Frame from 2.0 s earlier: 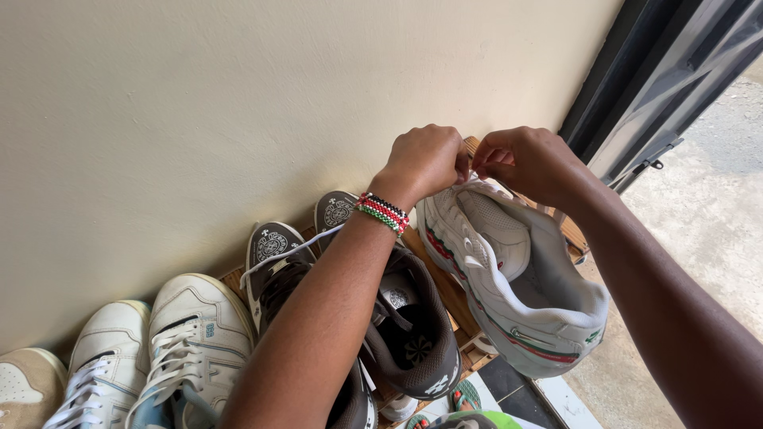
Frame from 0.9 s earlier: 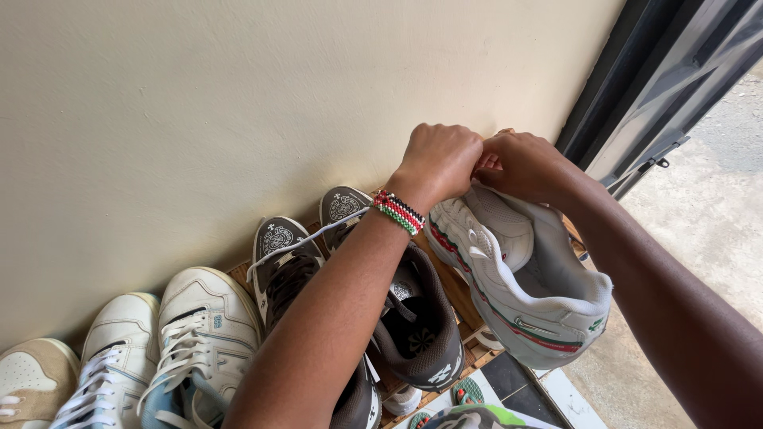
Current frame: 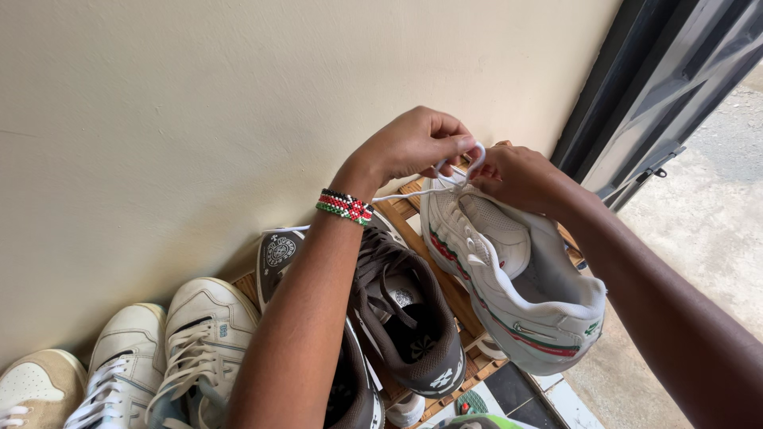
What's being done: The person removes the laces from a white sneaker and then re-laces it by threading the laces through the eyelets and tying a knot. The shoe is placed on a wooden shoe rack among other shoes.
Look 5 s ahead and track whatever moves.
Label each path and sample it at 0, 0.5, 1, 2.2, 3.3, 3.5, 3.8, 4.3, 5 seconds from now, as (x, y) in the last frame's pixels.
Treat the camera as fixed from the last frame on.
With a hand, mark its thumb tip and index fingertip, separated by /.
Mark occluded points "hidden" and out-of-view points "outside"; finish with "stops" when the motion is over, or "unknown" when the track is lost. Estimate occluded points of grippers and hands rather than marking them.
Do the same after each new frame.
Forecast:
white shoelace: (459, 174) (443, 186) (458, 189) (438, 150) (485, 116) (478, 125) (442, 166) (456, 175) (452, 195)
left hand: (472, 143)/(466, 159) (419, 173)/(404, 181) (431, 183)/(408, 180) (439, 116)/(439, 121) (434, 140)/(438, 151) (425, 153)/(419, 170) (450, 169)/(448, 180) (441, 177)/(445, 175) (424, 190)/(427, 167)
right hand: (478, 185)/(479, 179) (483, 171)/(476, 166) (478, 193)/(476, 186) (460, 150)/(457, 117) (550, 91)/(541, 98) (521, 104)/(519, 85) (450, 173)/(441, 158) (470, 177)/(466, 168) (449, 199)/(439, 195)

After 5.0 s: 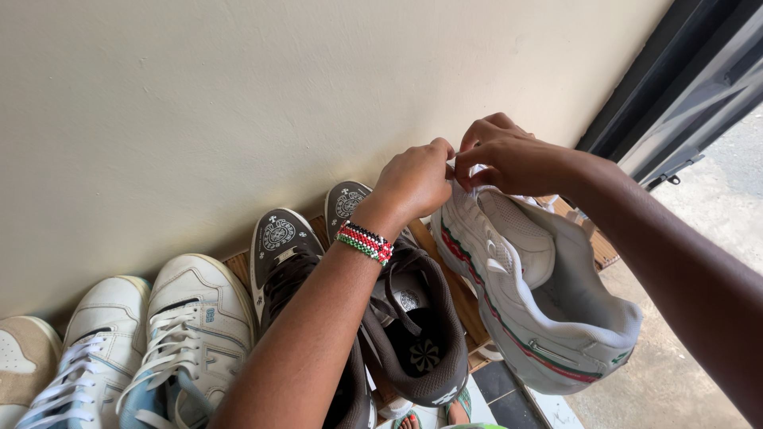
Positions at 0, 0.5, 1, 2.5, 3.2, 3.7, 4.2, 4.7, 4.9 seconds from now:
left hand: (438, 182)/(443, 156) (443, 182)/(444, 163) (440, 180)/(442, 151) (443, 178)/(442, 154) (455, 195)/(448, 191) (456, 200)/(446, 191) (465, 203)/(456, 201) (451, 194)/(442, 189) (441, 198)/(437, 192)
right hand: (465, 195)/(454, 189) (468, 190)/(457, 184) (465, 183)/(451, 177) (474, 181)/(445, 181) (468, 191)/(460, 185) (469, 193)/(465, 189) (474, 176)/(474, 171) (472, 174)/(470, 171) (469, 187)/(467, 178)

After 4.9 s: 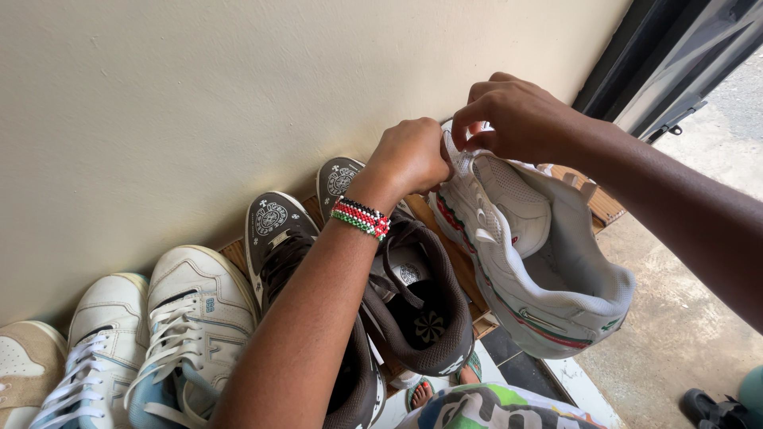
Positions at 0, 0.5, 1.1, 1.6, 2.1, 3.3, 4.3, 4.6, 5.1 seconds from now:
white sneaker with red and green stripe: (525, 242) (524, 244) (527, 243) (525, 244) (503, 227) (515, 169) (482, 182) stops
white shoelace: (463, 155) (461, 159) (466, 156) (467, 156) (465, 135) (676, 210) (502, 237) (508, 236) (510, 236)
left hand: (435, 170)/(431, 165) (440, 170)/(437, 171) (461, 173)/(447, 168) (450, 162)/(443, 159) (432, 146)/(426, 150) (544, 123)/(523, 136) (506, 163)/(511, 167) (508, 165)/(516, 167) (517, 185)/(518, 170)
right hand: (464, 156)/(461, 148) (460, 164)/(449, 159) (462, 152)/(455, 147) (458, 155)/(454, 150) (474, 131)/(469, 130) (738, 81)/(736, 79) (547, 211)/(552, 206) (545, 209)/(551, 203) (533, 201)/(549, 178)

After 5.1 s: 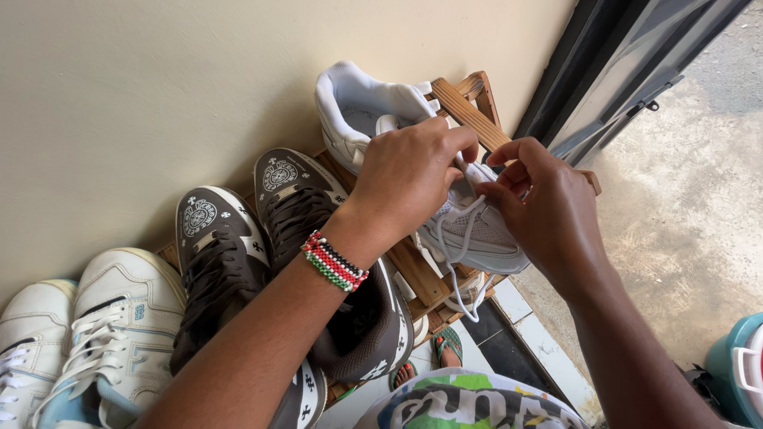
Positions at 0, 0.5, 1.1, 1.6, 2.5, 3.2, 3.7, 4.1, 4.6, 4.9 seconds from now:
white shoelace: (459, 226) (471, 194) (469, 128) (484, 172) (459, 121) (491, 150) (475, 202) (472, 165) (489, 156) (494, 159)
left hand: (463, 174)/(463, 158) (480, 123)/(477, 130) (463, 102)/(478, 103) (481, 139)/(484, 145) (436, 39)/(482, 50) (415, 140)/(447, 134) (417, 142)/(447, 136) (418, 145)/(444, 142) (421, 148)/(446, 145) (418, 151)/(444, 149)
right hand: (482, 190)/(497, 165) (489, 179)/(483, 168) (532, 137)/(515, 144) (540, 256)/(530, 239) (496, 174)/(482, 155) (540, 120)/(533, 88) (464, 181)/(472, 175) (475, 136)/(471, 145) (523, 86)/(520, 91) (557, 65)/(560, 76)

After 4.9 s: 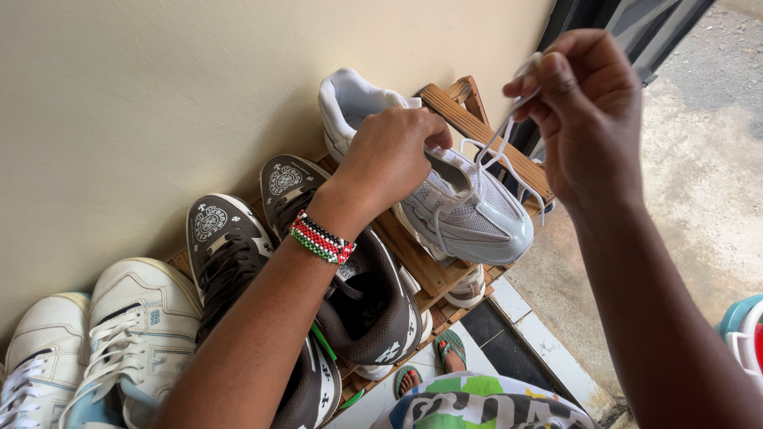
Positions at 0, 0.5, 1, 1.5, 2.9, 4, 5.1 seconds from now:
white sneaker with red and green stripe: (427, 173) (426, 171) (427, 167) (424, 158) (432, 167) (439, 176) (443, 171)
white shoelace: (492, 149) (492, 164) (485, 175) (496, 151) (542, 138) (428, 78) (398, 165)
left hand: (419, 147)/(444, 144) (420, 144)/(443, 143) (423, 145)/(443, 145) (489, 173)/(468, 170) (500, 195)/(492, 183) outside outside
right hand: (545, 58)/(548, 68) (503, 151)/(502, 141) (505, 176)/(504, 174) (490, 193)/(510, 180) (638, 84)/(615, 80) (493, 166)/(498, 166) (523, 210)/(504, 191)

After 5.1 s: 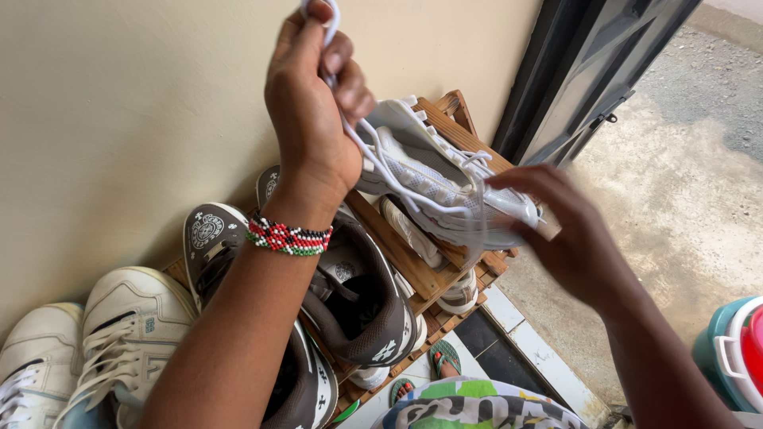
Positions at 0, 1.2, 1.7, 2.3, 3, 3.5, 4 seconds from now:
white sneaker with red and green stripe: (432, 179) (424, 177) (423, 175) (417, 170) (417, 170) (417, 170) (422, 165)
white shoelace: (387, 173) (458, 165) (462, 161) (460, 186) (474, 184) (469, 210) (496, 193)
left hand: (309, 11)/(335, 14) (440, 140)/(435, 129) (420, 165)/(424, 167) (495, 140)/(482, 156) (484, 145)/(475, 138) (492, 167)/(469, 173) (459, 217)/(472, 227)
right hand: (509, 214)/(491, 196) (478, 164)/(474, 154) (459, 104)/(458, 96) (523, 159)/(516, 146) (492, 198)/(501, 153) (506, 188)/(500, 172) (526, 169)/(518, 159)

